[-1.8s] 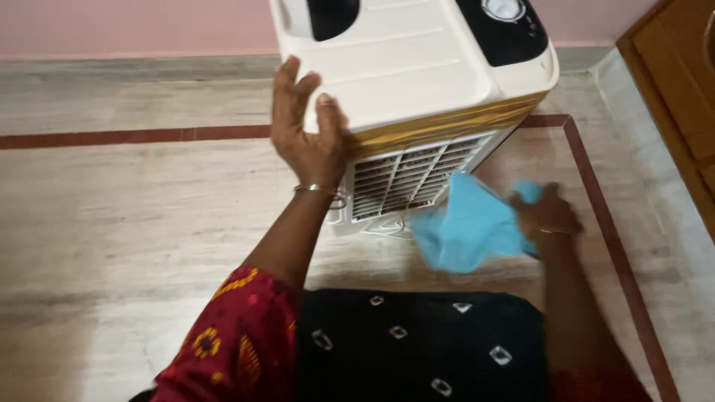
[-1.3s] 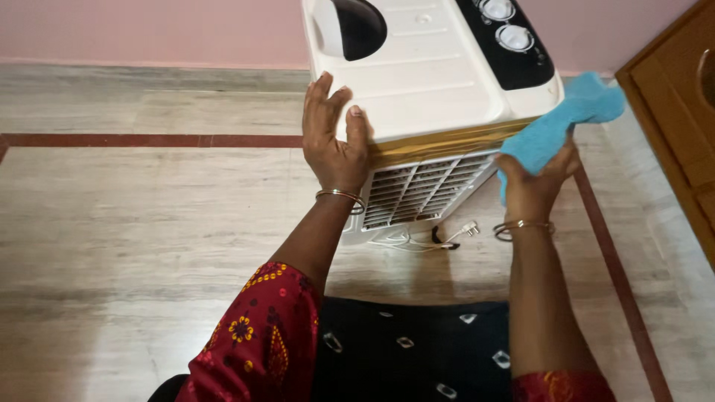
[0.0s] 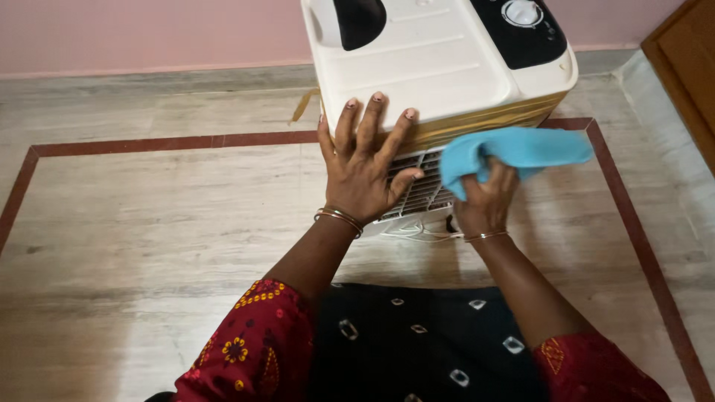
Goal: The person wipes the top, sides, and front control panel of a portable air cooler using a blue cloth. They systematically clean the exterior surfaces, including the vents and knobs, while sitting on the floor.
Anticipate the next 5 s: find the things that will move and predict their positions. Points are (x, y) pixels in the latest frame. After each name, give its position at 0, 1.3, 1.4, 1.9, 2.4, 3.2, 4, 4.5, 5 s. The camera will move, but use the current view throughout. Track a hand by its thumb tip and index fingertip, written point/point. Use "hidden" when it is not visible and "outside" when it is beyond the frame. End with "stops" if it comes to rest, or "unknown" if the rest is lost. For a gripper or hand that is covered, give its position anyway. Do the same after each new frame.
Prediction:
blue cloth: (503, 152) (414, 193) (422, 194) (504, 193) (461, 204) (396, 233) (467, 209) (398, 230) (458, 235)
left hand: (423, 174)/(412, 116) (402, 155)/(412, 118) (403, 156)/(411, 119) (399, 149)/(410, 123) (400, 150)/(405, 124) (395, 149)/(403, 125) stops
right hand: (456, 181)/(465, 155) (377, 239)/(378, 203) (409, 237)/(430, 202) (489, 206)/(542, 177) (405, 216)/(455, 190) (389, 256)/(416, 231) (415, 225)/(452, 202) (339, 238)/(361, 216) (462, 243)/(491, 228)

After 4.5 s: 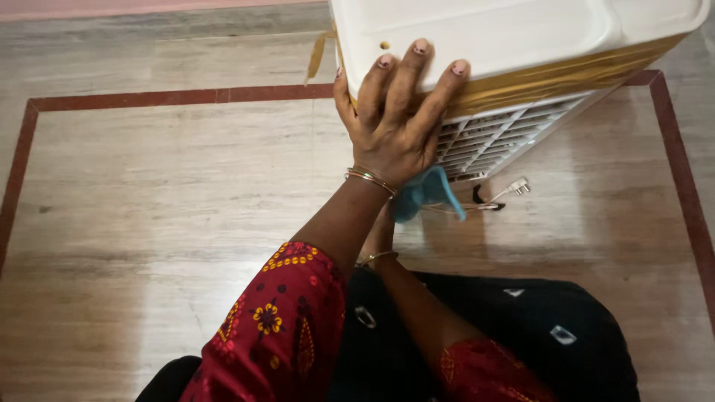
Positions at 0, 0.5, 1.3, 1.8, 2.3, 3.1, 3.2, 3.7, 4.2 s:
blue cloth: (425, 193) (485, 200) (452, 192) (386, 217) (477, 204) (413, 226) (409, 224) (398, 213) (419, 190)
left hand: (444, 98)/(460, 67) (447, 99)/(463, 67) (455, 104)/(462, 68) (450, 106)/(467, 70) (446, 109)/(461, 71) (440, 108)/(462, 78) (440, 107)/(464, 79) (457, 111)/(467, 77) (449, 120)/(462, 81)
right hand: (358, 200)/(383, 177) (490, 209)/(524, 194) (414, 194)/(435, 161) (382, 219)/(391, 183) (497, 204)/(527, 185) (394, 190)/(403, 164) (389, 187)/(397, 160) (409, 204)/(410, 172) (457, 174)/(448, 151)

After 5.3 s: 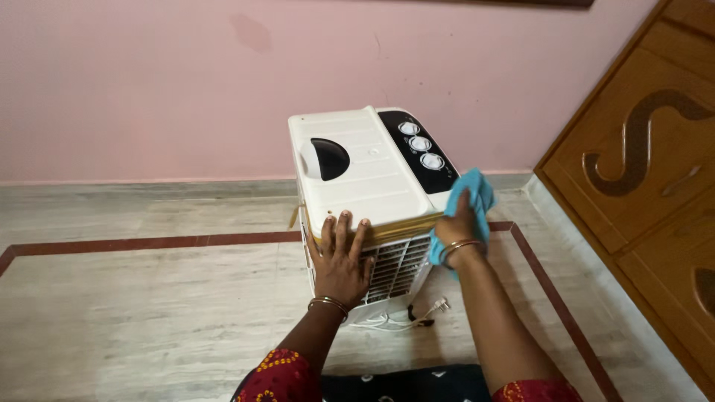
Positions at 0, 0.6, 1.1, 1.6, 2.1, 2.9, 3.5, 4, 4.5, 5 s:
blue cloth: (467, 207) (437, 198) (436, 191) (452, 189) (450, 199) (426, 238) (416, 232) (425, 256) (416, 294) (405, 326)
white portable air cooler: (374, 207) (374, 207) (374, 207) (373, 211) (372, 218) (378, 227) (370, 213) stops
left hand: (373, 258)/(364, 220) (366, 267)/(363, 217) (375, 256)/(365, 218) (374, 244)/(350, 202) (367, 249)/(351, 203) (314, 234)/(329, 190) (375, 252)/(384, 204) (378, 264)/(384, 209) (395, 255)/(380, 213) (394, 254)/(377, 217)
right hand: (440, 223)/(467, 187) (380, 231)/(394, 196) (413, 179)/(431, 159) (431, 167)/(439, 158) (436, 179)/(448, 168) (442, 229)/(480, 231) (395, 246)/(414, 220) (397, 281)/(428, 262) (385, 308)/(417, 294) (376, 333)/(392, 325)

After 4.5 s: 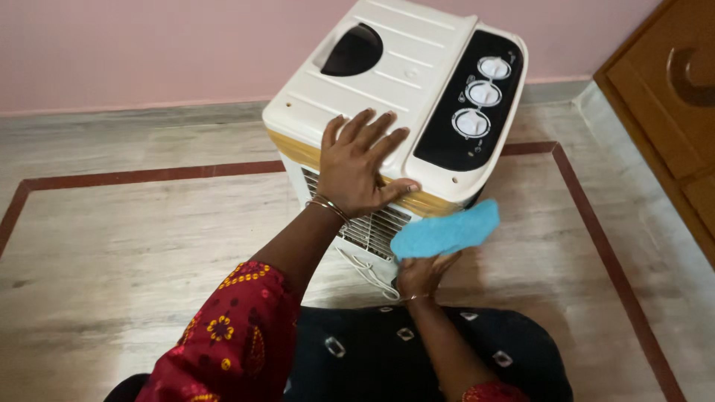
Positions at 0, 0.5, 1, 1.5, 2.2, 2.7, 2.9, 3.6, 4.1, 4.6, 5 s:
blue cloth: (445, 233) (429, 266) (396, 284) (391, 293) (405, 264) (430, 232) (460, 193) (483, 168) (525, 72) (495, 31) (486, 43)
left hand: (422, 186)/(403, 130) (421, 185)/(397, 135) (421, 186)/(396, 132) (416, 188)/(392, 135) (416, 180)/(388, 131) (412, 168)/(387, 130) (408, 155)/(387, 132) (399, 152)/(386, 129) (400, 155)/(389, 132) stops
right hand: (407, 249)/(446, 233) (398, 273)/(415, 264) (394, 278)/(406, 271) (400, 279)/(417, 270) (404, 259)/(437, 238) (424, 228)/(473, 202) (427, 200)/(482, 171) (484, 169)/(519, 143) (530, 56)/(532, 46) (480, 22)/(499, 10) (463, 67)/(466, 51)

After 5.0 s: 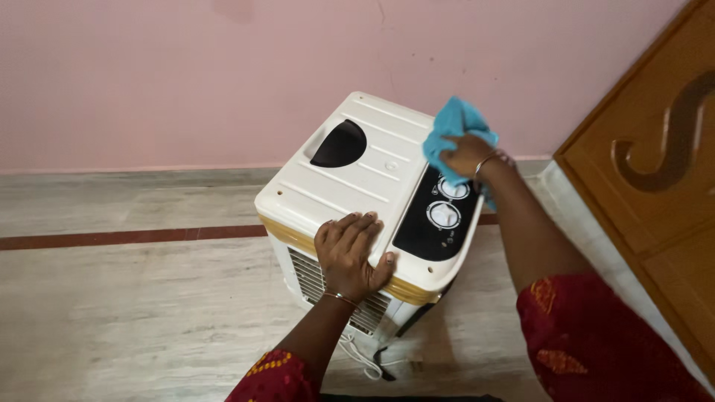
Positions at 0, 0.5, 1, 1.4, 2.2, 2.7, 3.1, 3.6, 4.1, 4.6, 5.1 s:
blue cloth: (458, 136) (439, 192) (430, 239) (458, 215) (464, 139) (482, 156) (511, 205) (508, 224) (448, 241) (398, 276) (354, 314)
white portable air cooler: (369, 218) (369, 218) (369, 218) (369, 218) (369, 218) (378, 217) (397, 227) (404, 245) (386, 239) stops
left hand: (391, 248)/(377, 225) (377, 235)/(380, 222) (384, 231)/(382, 216) (405, 245)/(378, 212) (386, 238)/(379, 213) (378, 248)/(378, 223) (347, 243)/(357, 212) (349, 239)/(352, 207) (383, 247)/(388, 222) (383, 243)/(392, 225) (378, 241)/(387, 226)
right hand: (439, 155)/(442, 140) (408, 214)/(408, 194) (398, 278)/(401, 240) (442, 211)/(468, 184) (441, 128)/(475, 115) (464, 140)/(477, 140) (504, 177)/(504, 174) (511, 203)/(511, 190) (429, 249)/(478, 221) (358, 294)/(428, 265) (294, 333)/(336, 288)

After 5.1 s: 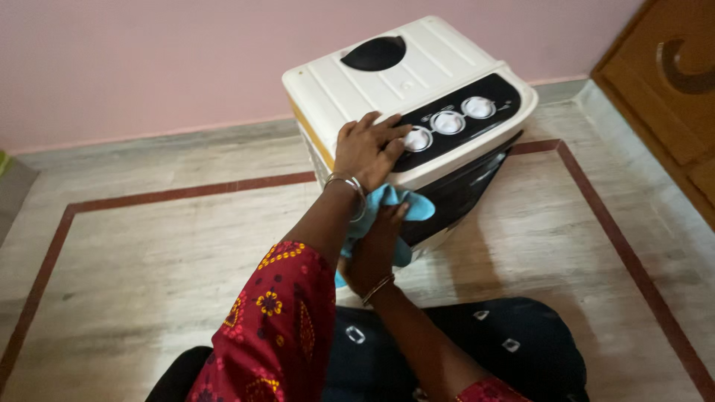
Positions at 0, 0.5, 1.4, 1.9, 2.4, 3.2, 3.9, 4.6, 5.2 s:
blue cloth: (382, 218) (425, 187) (528, 134) (505, 149) (418, 194) (397, 249) (379, 246) (451, 146) (453, 142)
left hand: (400, 143)/(409, 133) (401, 143)/(410, 128) (402, 147)/(409, 132) (401, 145)/(409, 131) (404, 137)/(411, 132) (400, 143)/(409, 135) (416, 154)/(404, 138) (401, 158)/(401, 136) (398, 151)/(403, 135)
right hand: (328, 239)/(364, 194) (418, 196)/(423, 182) (545, 93)/(527, 84) (527, 138)/(505, 131) (404, 210)/(396, 204) (374, 269)/(386, 241) (366, 259)/(406, 235) (417, 164)/(450, 133) (419, 169)/(451, 130)

